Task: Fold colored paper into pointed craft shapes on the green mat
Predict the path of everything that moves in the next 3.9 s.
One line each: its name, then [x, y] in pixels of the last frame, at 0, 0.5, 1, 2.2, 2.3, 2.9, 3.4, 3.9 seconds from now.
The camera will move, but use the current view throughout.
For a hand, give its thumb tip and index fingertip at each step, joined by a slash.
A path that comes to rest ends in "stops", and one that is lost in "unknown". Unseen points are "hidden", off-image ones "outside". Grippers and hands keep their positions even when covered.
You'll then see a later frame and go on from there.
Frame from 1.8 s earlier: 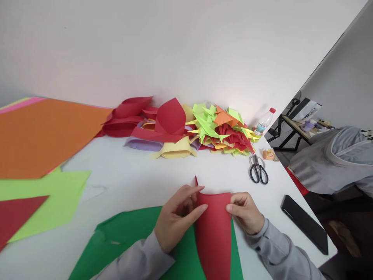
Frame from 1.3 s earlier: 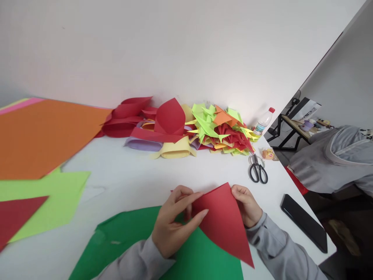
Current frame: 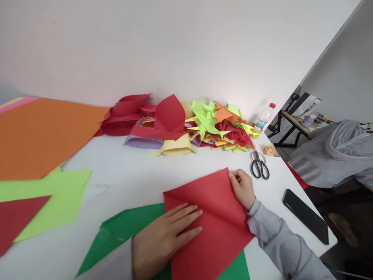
red paper sheet: [207, 222] [192, 229] [190, 218] [194, 203] [194, 202] [194, 210] [196, 214] [196, 214]
left hand: [180, 234]/[201, 232] [173, 249]/[189, 223] [162, 249]/[179, 220] unknown
right hand: [229, 174]/[231, 180] [225, 223]/[212, 224] [219, 220]/[207, 218] [225, 204]/[218, 205] [225, 200]/[218, 200] [225, 201]/[225, 191] [225, 205]/[224, 193] [224, 207]/[225, 195]

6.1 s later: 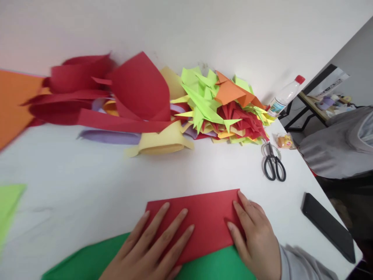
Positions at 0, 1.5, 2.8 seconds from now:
left hand: [185, 262]/[194, 231] [175, 257]/[194, 229] [171, 254]/[193, 230]

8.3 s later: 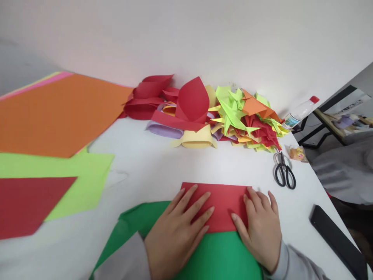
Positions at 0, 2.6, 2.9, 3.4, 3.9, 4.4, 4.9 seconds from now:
left hand: [205, 224]/[214, 210] [205, 232]/[208, 217] [207, 229]/[210, 216] [208, 228]/[213, 215] [204, 246]/[219, 231] [190, 241]/[209, 238] [174, 243]/[189, 246]
right hand: [235, 211]/[242, 198] [232, 227]/[242, 202] [228, 222]/[243, 200] [220, 222]/[240, 201] stops

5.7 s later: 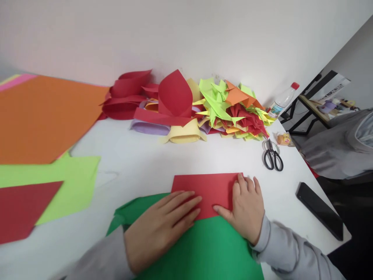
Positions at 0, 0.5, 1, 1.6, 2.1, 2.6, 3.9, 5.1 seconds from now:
red paper sheet: [208, 195] [208, 194] [207, 194] [208, 193] [209, 194] [204, 189] [191, 162] [197, 172]
left hand: [186, 219]/[200, 212] [200, 227]/[213, 216] [196, 224]/[212, 217] [195, 223]/[212, 217] [197, 221]/[211, 216] [199, 212]/[204, 204] [184, 180]/[196, 175] [202, 187]/[207, 184]
right hand: [213, 206]/[233, 187] [213, 210]/[233, 187] [228, 206]/[237, 184] [247, 204]/[246, 183] [257, 203]/[256, 183] [220, 204]/[215, 199] [231, 172]/[229, 173] [212, 182]/[208, 179]

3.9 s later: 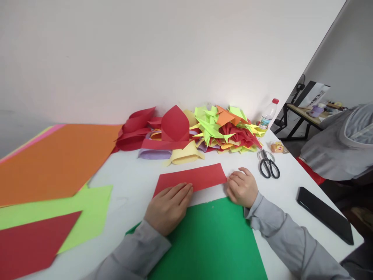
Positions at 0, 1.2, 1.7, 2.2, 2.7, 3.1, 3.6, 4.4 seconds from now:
red paper sheet: [190, 180] [196, 188] [206, 180] [211, 176] [210, 175] [209, 176] stops
left hand: [184, 197]/[195, 191] [202, 202]/[206, 198] [195, 194]/[199, 189] [185, 187]/[189, 183] [178, 185]/[181, 182] [177, 185]/[181, 182] [185, 191]/[191, 185] [184, 192]/[190, 190]
right hand: [228, 184]/[227, 186] [211, 196]/[207, 194] [220, 188]/[213, 187] [225, 184]/[218, 182] [225, 185]/[218, 182] [225, 185]/[217, 183] stops

